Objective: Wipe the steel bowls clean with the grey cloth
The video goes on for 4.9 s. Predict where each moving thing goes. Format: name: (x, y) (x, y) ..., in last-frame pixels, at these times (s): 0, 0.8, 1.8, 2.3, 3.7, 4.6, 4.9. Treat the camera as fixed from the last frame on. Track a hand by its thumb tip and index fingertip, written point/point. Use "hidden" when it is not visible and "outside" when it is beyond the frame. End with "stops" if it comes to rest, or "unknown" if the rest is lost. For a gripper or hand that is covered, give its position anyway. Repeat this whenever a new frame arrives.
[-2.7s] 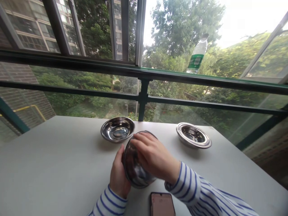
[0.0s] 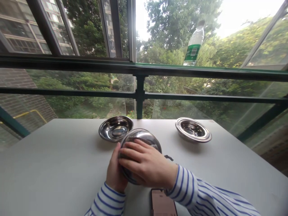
grey cloth: (151, 160) (150, 143) (145, 148) (147, 142) (148, 138) (135, 135) (164, 157)
right hand: (127, 171)/(118, 163) (150, 150)/(142, 140) (142, 160)/(134, 147) (147, 154)/(138, 143) (149, 152)/(138, 141) (134, 148)/(124, 144) (152, 133)/(144, 127)

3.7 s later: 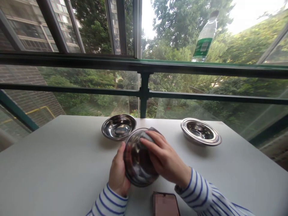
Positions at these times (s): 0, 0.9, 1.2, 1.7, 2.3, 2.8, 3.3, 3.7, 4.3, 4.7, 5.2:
steel bowl: (142, 158) (142, 155) (142, 154) (135, 150) (141, 153) (139, 151) (149, 149) (152, 153) (152, 156) (153, 164) (153, 164)
grey cloth: (151, 138) (137, 134) (168, 159) (155, 152) (135, 145) (176, 152) (179, 156) (183, 156) (183, 155) (167, 149) (150, 134)
right hand: (151, 152)/(140, 141) (136, 147)/(127, 142) (155, 133)/(147, 127) (156, 172)/(144, 161) (137, 161)/(126, 150) (176, 132)/(172, 125) (182, 139)/(176, 132) (185, 138)/(180, 130) (189, 135)/(181, 129) (172, 128)/(165, 122) (151, 143)/(153, 120)

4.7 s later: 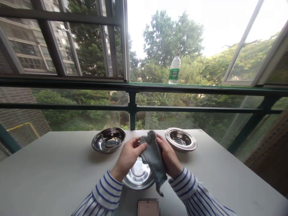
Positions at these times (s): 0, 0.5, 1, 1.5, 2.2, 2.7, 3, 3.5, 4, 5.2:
grey cloth: (153, 158) (137, 145) (144, 145) (148, 145) (150, 143) (141, 145) (141, 146) (149, 144) (148, 147) (149, 152)
left hand: (148, 143)/(147, 138) (138, 127)/(136, 128) (136, 130)/(135, 132) (129, 127)/(129, 128) (134, 147)/(133, 137) (132, 129)/(133, 134) (136, 129)/(138, 131) (145, 141)/(146, 141) (144, 139)/(143, 133) (144, 144)/(149, 139)
right hand: (157, 137)/(152, 133) (139, 153)/(141, 132) (155, 133)/(150, 131) (165, 125)/(162, 123) (169, 126)/(172, 116) (162, 134)/(161, 126) (146, 144)/(147, 129) (153, 136)/(150, 128) (152, 142)/(147, 131) (152, 151)/(149, 136)

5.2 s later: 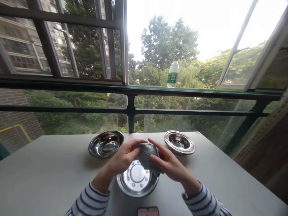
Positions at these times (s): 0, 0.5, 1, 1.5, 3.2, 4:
steel bowl: (138, 175) (139, 172) (141, 174) (139, 173) (133, 167) hidden
grey cloth: (148, 156) (154, 152) (151, 158) (142, 155) (118, 182) (124, 187)
left hand: (143, 148)/(148, 143) (123, 159)/(125, 164) (124, 165)/(126, 157) (120, 163)/(124, 155) (111, 161)/(125, 157) unknown
right hand: (151, 156)/(148, 139) (160, 160)/(154, 151) (158, 167)/(152, 159) (143, 163)/(138, 155) (125, 193)/(121, 199) (130, 208)/(120, 195)

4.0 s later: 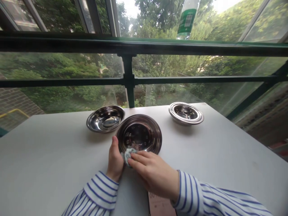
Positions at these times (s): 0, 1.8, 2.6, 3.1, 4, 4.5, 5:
grey cloth: (130, 156) (134, 130) (140, 124) (129, 131) (137, 120) (126, 134) (128, 147)
right hand: (137, 171)/(127, 162) (137, 137)/(137, 138) (143, 128)/(138, 127) (132, 136)/(126, 132) (137, 129)/(131, 128) (133, 141)/(123, 141) (136, 156)/(126, 157)

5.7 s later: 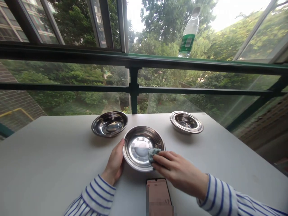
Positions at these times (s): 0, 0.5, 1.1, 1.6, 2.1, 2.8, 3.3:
steel bowl: (144, 149) (145, 152) (146, 155) (146, 153) (144, 151) stops
grey cloth: (154, 155) (160, 142) (139, 129) (134, 136) (141, 136) (150, 156) (136, 160)
right hand: (158, 168)/(150, 164) (167, 150)/(157, 149) (142, 138)/(137, 136) (138, 144)/(133, 143) (143, 142)/(141, 144) (154, 158)/(150, 164) (144, 162)/(136, 165)

